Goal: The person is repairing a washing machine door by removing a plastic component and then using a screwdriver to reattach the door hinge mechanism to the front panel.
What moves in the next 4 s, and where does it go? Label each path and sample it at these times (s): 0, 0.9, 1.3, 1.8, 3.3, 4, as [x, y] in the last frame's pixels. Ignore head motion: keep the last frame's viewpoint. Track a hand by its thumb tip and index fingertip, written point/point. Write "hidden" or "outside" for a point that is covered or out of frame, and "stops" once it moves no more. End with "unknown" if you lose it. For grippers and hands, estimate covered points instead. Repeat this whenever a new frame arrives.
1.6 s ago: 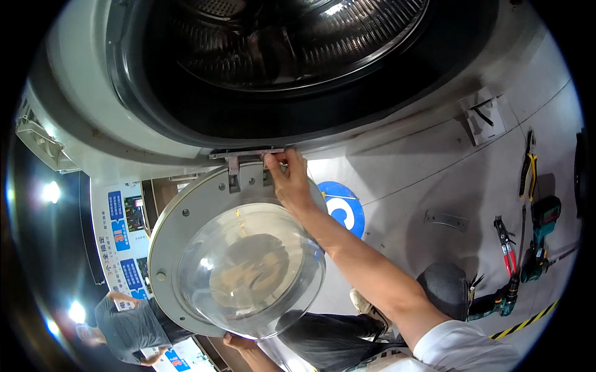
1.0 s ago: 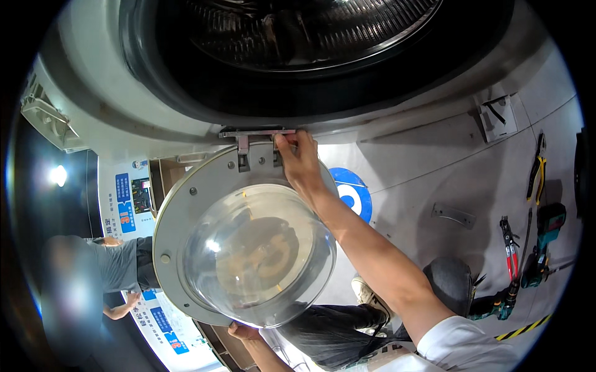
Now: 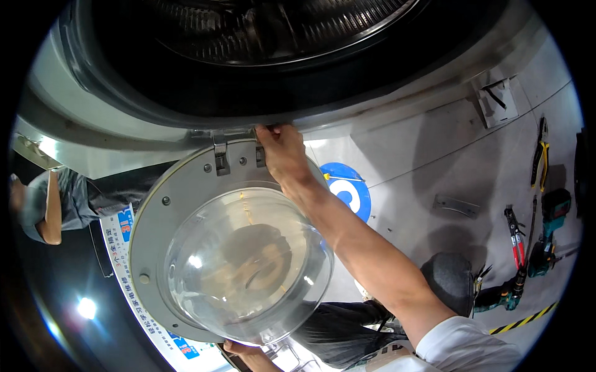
round washing machine door with glass bowl: [231, 244] [239, 219] [236, 191] [240, 181] [222, 217] [222, 217]
gray metal hinge backing plate: [456, 206] [456, 206] [456, 206] [452, 199] [282, 325] [247, 202]
left hand: [226, 338]/[229, 318] [230, 325]/[232, 307] [206, 289]/[208, 275] [194, 270]/[196, 256] [311, 285]/[315, 274] [329, 289]/[326, 275]
right hand: [258, 127]/[263, 140] [284, 110]/[297, 115] [422, 166]/[428, 153] [466, 201]/[468, 186] [338, 298]/[341, 287] [276, 160]/[279, 151]

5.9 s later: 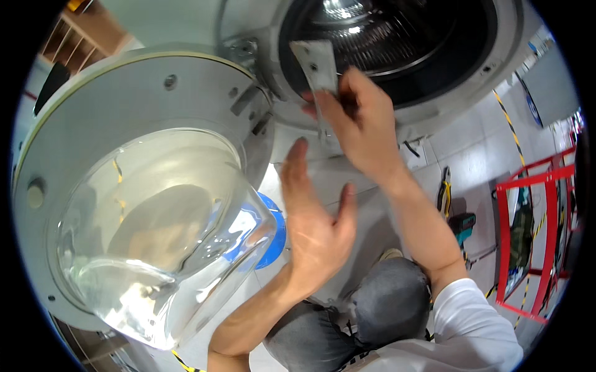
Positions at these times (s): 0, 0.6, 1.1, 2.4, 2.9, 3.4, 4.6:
gray metal hinge backing plate: [321, 91] [322, 148] [332, 164] [401, 71] [319, 64] [295, 49] hidden
left hand: [342, 188]/[306, 145] [335, 161]/[339, 145] [280, 155]/[328, 147] [344, 104]/[311, 69] [372, 106]/[347, 74] [369, 103]/[354, 71] [363, 104]/[353, 68]
right hand: [321, 98]/[338, 109] [361, 135]/[363, 113] [355, 147]/[346, 131] [392, 91]/[397, 91] [345, 88]/[346, 84] [314, 77]/[317, 76] [283, 45]/[267, 56]

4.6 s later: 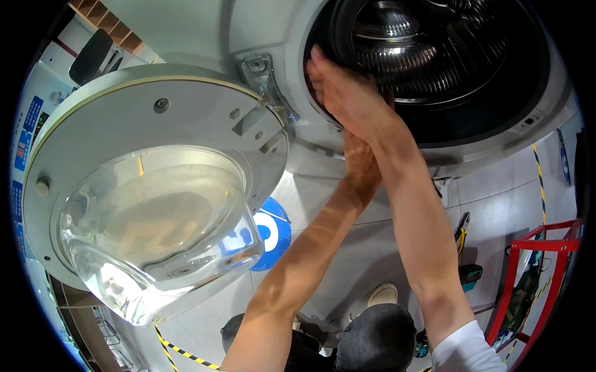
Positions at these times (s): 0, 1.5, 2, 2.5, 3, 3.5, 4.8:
left hand: [391, 134]/[386, 92] [384, 137]/[376, 102] [390, 138]/[387, 108] [381, 144]/[378, 117] [387, 139]/[384, 117] [390, 136]/[387, 117] [387, 140]/[386, 127]
right hand: [310, 58]/[296, 66] [303, 56]/[288, 58] [289, 68]/[269, 72] [300, 62]/[270, 72] [309, 54]/[283, 50] [362, 82]/[316, 63] [299, 60]/[279, 69]

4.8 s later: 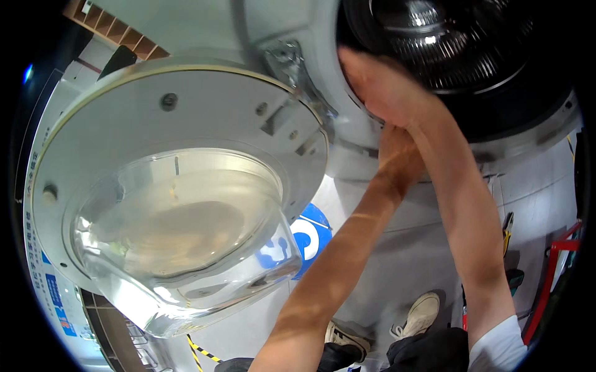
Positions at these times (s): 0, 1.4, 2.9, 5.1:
left hand: [432, 138]/[430, 123] [441, 136]/[432, 99] [440, 136]/[437, 104] [328, 261]/[319, 263]
right hand: [332, 52]/[310, 65] [330, 65]/[323, 56] [347, 36]/[317, 35] unknown

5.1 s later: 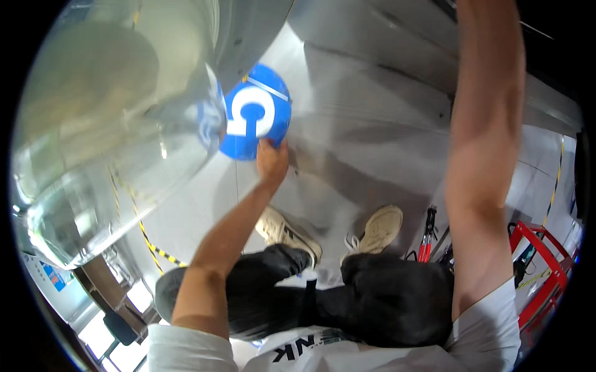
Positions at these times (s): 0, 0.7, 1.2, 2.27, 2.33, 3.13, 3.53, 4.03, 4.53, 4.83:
small metal screw: hidden [279, 149] [357, 91] hidden hidden hidden hidden hidden hidden hidden
left hand: [283, 142]/[272, 143] [288, 157]/[287, 152] [349, 106]/[351, 92] unknown

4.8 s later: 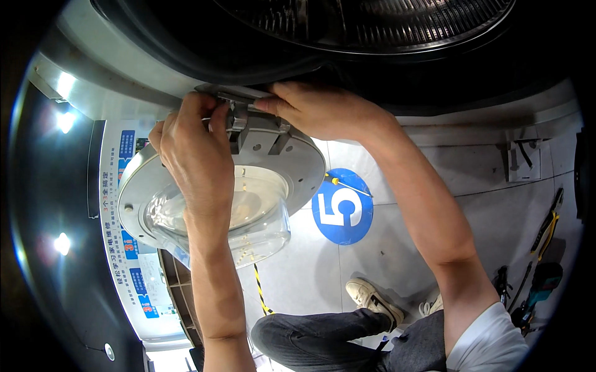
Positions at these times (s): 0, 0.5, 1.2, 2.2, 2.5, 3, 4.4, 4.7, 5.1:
small metal screw: [208, 118] [208, 117] [210, 116] [208, 116] [208, 116] [218, 102] hidden hidden hidden
small metal screw: [383, 252] [383, 252] [383, 252] [383, 252] [383, 252] [383, 252] hidden [386, 251] [378, 195]
left hand: [216, 108]/[211, 108] [220, 108]/[216, 110] [216, 110]/[213, 109] [214, 109]/[212, 107] [214, 108]/[212, 104] [227, 129]/[216, 112] [364, 228]/[361, 230] [389, 252]/[384, 253] [373, 200]/[370, 199]

